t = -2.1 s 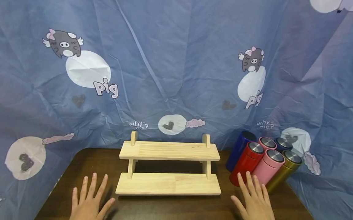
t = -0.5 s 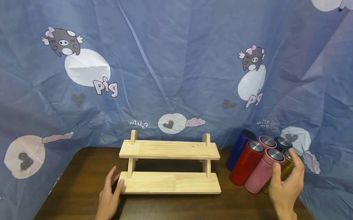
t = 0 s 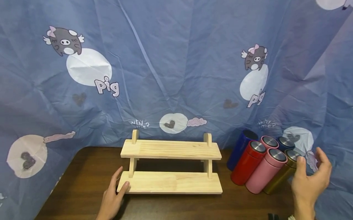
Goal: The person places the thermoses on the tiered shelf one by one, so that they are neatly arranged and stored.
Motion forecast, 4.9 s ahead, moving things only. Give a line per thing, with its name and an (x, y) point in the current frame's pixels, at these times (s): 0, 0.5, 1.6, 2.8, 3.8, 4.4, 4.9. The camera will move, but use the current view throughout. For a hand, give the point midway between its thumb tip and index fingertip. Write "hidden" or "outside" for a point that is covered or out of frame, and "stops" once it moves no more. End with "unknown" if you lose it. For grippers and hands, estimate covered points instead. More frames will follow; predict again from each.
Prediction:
gold thermos: (283, 172) (283, 172) (283, 173) (284, 173) (298, 178) (296, 180) (270, 176)
right hand: (300, 151) (295, 152) (283, 156) (286, 157) (307, 158) (304, 159) (281, 156)

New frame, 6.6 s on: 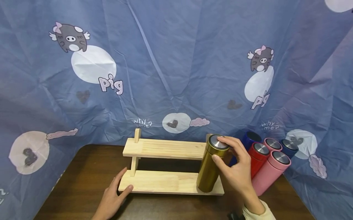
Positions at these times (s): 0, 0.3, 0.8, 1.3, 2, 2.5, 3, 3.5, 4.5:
gold thermos: (211, 164) (204, 155) (190, 151) (180, 142) (166, 134) (158, 127) (153, 123) (150, 124) (148, 124)
right hand: (211, 144) (204, 137) (189, 131) (180, 122) (165, 113) (156, 106) (152, 104) (148, 105) (146, 104)

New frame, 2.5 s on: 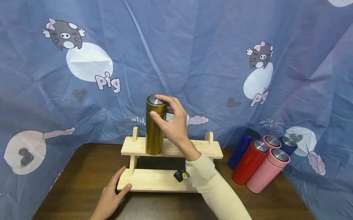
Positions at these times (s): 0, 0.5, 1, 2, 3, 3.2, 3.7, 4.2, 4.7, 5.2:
gold thermos: (156, 125) (151, 121) (148, 123) stops
right hand: (153, 104) (149, 102) (145, 103) (143, 102) (156, 107) (159, 110) (170, 120) (182, 132) (191, 141) (208, 146)

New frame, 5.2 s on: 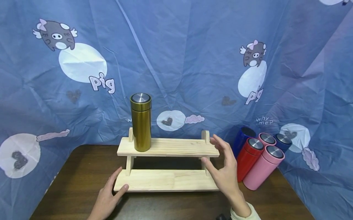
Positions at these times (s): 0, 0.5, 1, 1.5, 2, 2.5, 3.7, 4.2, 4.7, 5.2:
right hand: (204, 144) (223, 149) (246, 147) (262, 144) (268, 145) (268, 148) (265, 152) (266, 151) (271, 151) (276, 150)

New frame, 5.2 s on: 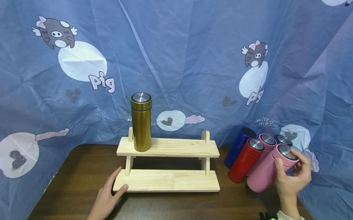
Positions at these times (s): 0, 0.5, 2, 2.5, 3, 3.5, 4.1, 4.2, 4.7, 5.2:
pink thermos: (271, 169) (269, 169) (236, 165) (224, 158) (216, 151) (208, 146) (195, 137) (193, 136) (181, 132) (177, 127)
right hand: (277, 151) (275, 150) (240, 145) (229, 137) (220, 129) (211, 123) (196, 116) (194, 115) (181, 110) (178, 106)

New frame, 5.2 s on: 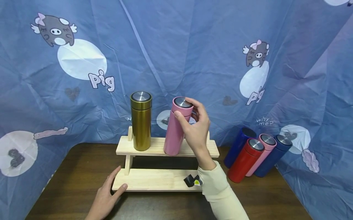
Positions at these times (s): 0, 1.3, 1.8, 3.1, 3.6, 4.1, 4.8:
right hand: (178, 106) (172, 104) (173, 104) (185, 110) (195, 118) (202, 128) (213, 139)

